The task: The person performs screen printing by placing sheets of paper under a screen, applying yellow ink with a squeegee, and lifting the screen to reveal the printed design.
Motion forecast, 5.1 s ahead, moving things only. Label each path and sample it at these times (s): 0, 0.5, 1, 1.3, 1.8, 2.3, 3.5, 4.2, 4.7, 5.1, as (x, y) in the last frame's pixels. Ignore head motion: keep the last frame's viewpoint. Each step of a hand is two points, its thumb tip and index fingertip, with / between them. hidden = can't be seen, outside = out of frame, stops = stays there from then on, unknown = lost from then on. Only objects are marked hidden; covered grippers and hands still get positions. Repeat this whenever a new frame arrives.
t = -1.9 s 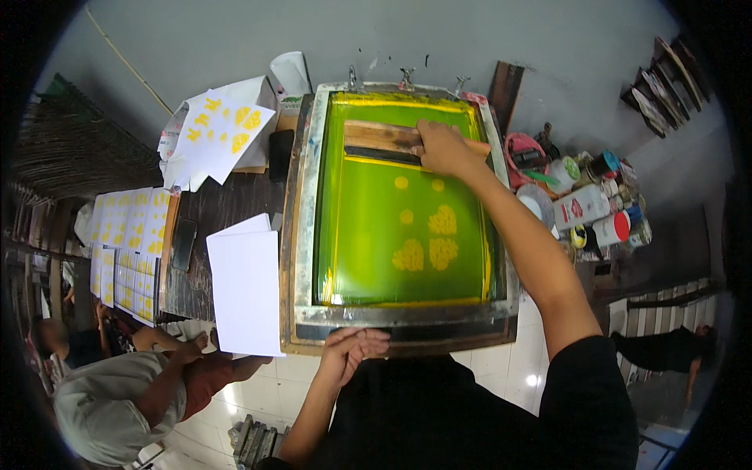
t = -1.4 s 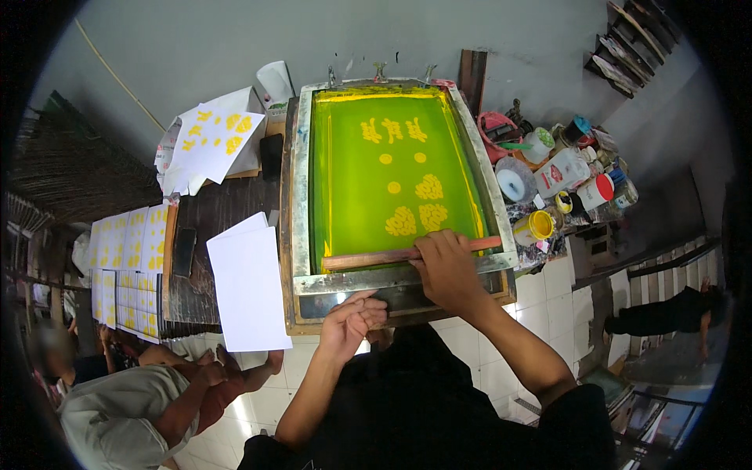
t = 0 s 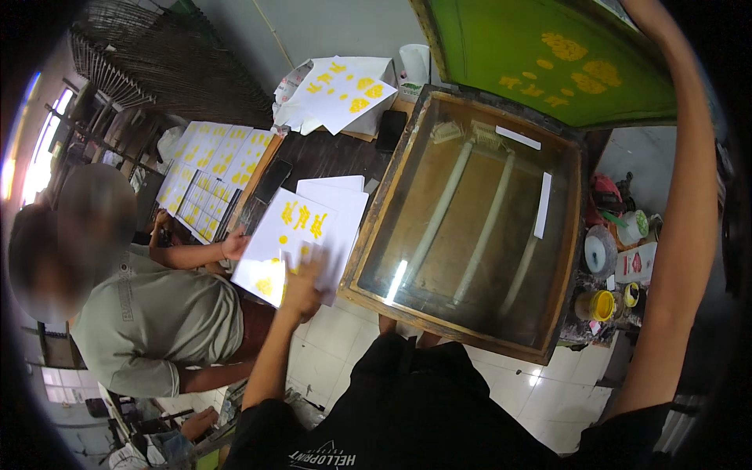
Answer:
wooden squeegee: hidden hidden hidden hidden hidden hidden (500, 195) (518, 111) (518, 127) (495, 234)
green printing screen with metal frame: hidden hidden (550, 51) (550, 56) (549, 47) (565, 63) (487, 207) (489, 203) stops
white paper sheet: (294, 244) (187, 200) (187, 200) hidden hidden hidden hidden hidden hidden hidden
white paper sheet: hidden (317, 238) (401, 227) (423, 237) (489, 208) (506, 201) hidden hidden hidden hidden
left hand: (328, 290)/(322, 254) (326, 286)/(329, 285) (438, 322)/(450, 305) (461, 225)/(458, 188) (533, 200)/(524, 165) (561, 166)/(547, 129) (412, 310)/(429, 317) (416, 313)/(430, 314) (417, 308)/(431, 313) (417, 302)/(432, 298)

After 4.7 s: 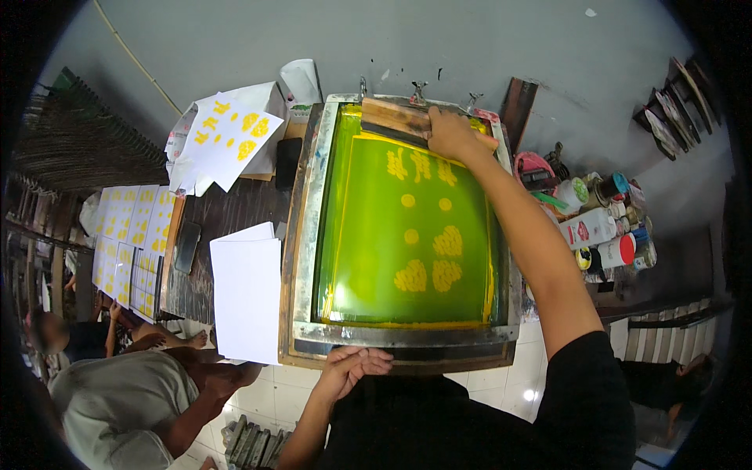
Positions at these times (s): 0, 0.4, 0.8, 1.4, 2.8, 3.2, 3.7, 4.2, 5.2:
wooden squeegee: (425, 127) (422, 260) (435, 304) hidden (406, 321) (399, 317) (403, 320) (404, 324) (411, 322)
green printing screen with metal frame: (408, 221) (411, 223) (432, 222) (454, 77) (413, 219) (420, 216) (409, 217) (408, 217) (397, 214)
white paper sheet: hidden hidden hidden (344, 275) (137, 334) hidden hidden hidden hidden
white plastic jug with red label: (586, 228) (586, 228) (586, 228) (586, 228) (586, 228) (586, 228) (582, 227) (597, 186) (454, 108)
left hand: (362, 352)/(378, 352) (360, 347)/(374, 339) (348, 354)/(376, 335) (281, 296)/(279, 288) (359, 330)/(377, 334) (350, 328)/(367, 338) (355, 331)/(371, 345) (360, 334)/(372, 345) (376, 334)/(382, 344)
right hand: (428, 135)/(434, 118) (426, 268)/(430, 253) (458, 310)/(466, 292) outside (416, 344)/(405, 320) (550, 262)/(574, 243) (591, 228)/(607, 215) (593, 191)/(608, 166) (457, 118)/(442, 86)

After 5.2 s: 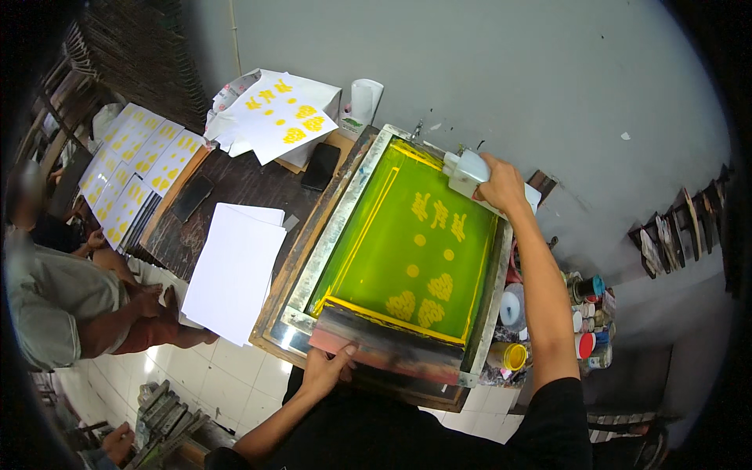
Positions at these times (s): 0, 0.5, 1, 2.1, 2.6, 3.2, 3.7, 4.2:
wooden squeegee: (387, 345) (388, 346) (387, 345) (366, 341) (351, 337) (365, 340) (377, 345) (387, 345)
white plastic jug with red label: (484, 179) (478, 164) (503, 185) (575, 314) (546, 322) stops
jar of yellow ink: (508, 356) (508, 356) (508, 356) (508, 356) (508, 356) (521, 361) (585, 295) (516, 191)
left hand: (352, 345)/(352, 357) (356, 347)/(353, 352) (351, 346)/(351, 354) (320, 336)/(325, 344) (303, 329)/(311, 342) (315, 332)/(326, 343) (330, 339)/(335, 348) (348, 345)/(348, 354)
right hand: (484, 187)/(483, 156) (477, 171)/(471, 142) (503, 191)/(498, 164) (572, 313)/(590, 317) (521, 361)/(537, 349) (507, 361)/(526, 357) (572, 306)/(587, 289) (517, 213)/(526, 176)

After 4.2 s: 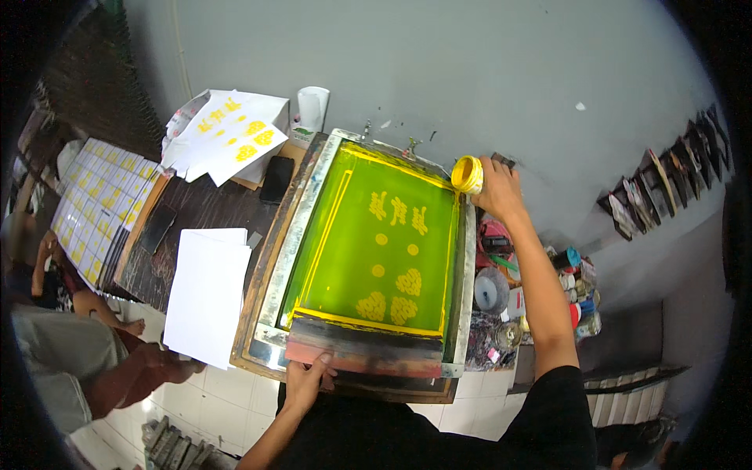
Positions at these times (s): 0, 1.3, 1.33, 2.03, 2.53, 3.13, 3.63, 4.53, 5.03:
jar of yellow ink: (472, 176) (450, 147) (448, 145) (391, 116) (427, 133) (458, 151) (413, 132) (449, 156) (482, 154)
right hand: (477, 198)/(482, 161) (459, 166)/(461, 131) (457, 164)/(458, 130) (404, 134)/(403, 102) (434, 157)/(438, 118) (469, 171)/(468, 133) (427, 153)/(425, 113) (448, 166)/(454, 136) (481, 160)/(481, 139)

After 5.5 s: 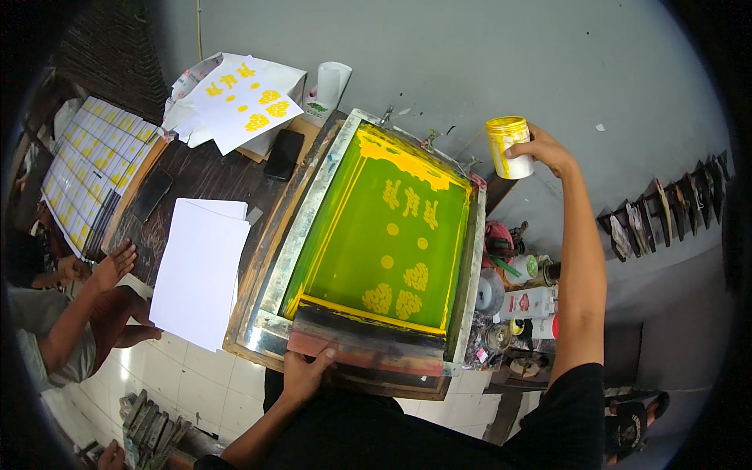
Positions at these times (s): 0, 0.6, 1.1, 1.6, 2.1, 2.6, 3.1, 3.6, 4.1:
wooden squeegee: (368, 340) (368, 340) (367, 342) (367, 342) (367, 343) (367, 342) (367, 343) (364, 345) (344, 338)
jar of yellow ink: (510, 148) (515, 150) (515, 149) (513, 150) (492, 165) (495, 164) (496, 166) (506, 176) (531, 298)
left hand: (333, 348)/(330, 346) (332, 351)/(323, 341) (331, 352)/(325, 343) (332, 351)/(327, 344) (332, 353)/(324, 341) (334, 352)/(321, 337) (334, 352)/(322, 338) (324, 349)/(319, 343) (292, 334)/(302, 342)
right hand: (509, 152)/(507, 130) (513, 156)/(511, 137) (515, 156)/(512, 135) (513, 156)/(511, 135) (491, 171)/(492, 150) (493, 170)/(496, 150) (495, 170)/(497, 153) (517, 189)/(506, 165) (527, 317)/(541, 288)

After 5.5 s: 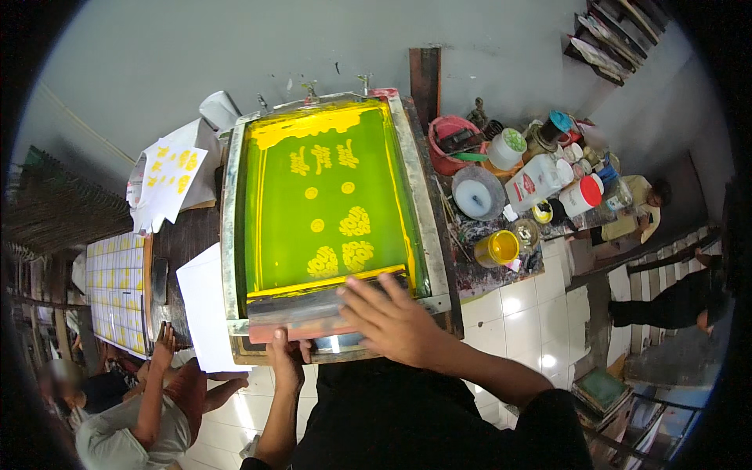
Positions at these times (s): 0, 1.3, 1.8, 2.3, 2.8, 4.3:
wooden squeegee: (327, 311) (315, 110) (317, 111) (317, 117) (316, 121) (320, 110)
left hand: (276, 329)/(296, 329) (312, 345)/(310, 326) (308, 343)/(311, 344) (308, 344)/(311, 346) (310, 343)/(305, 329) (299, 342)/(305, 347)
right hand: (373, 336)/(357, 303) (329, 113)/(330, 102) (328, 120)/(329, 106) (332, 121)/(333, 107) (329, 123)/(331, 109) (334, 116)/(329, 104)

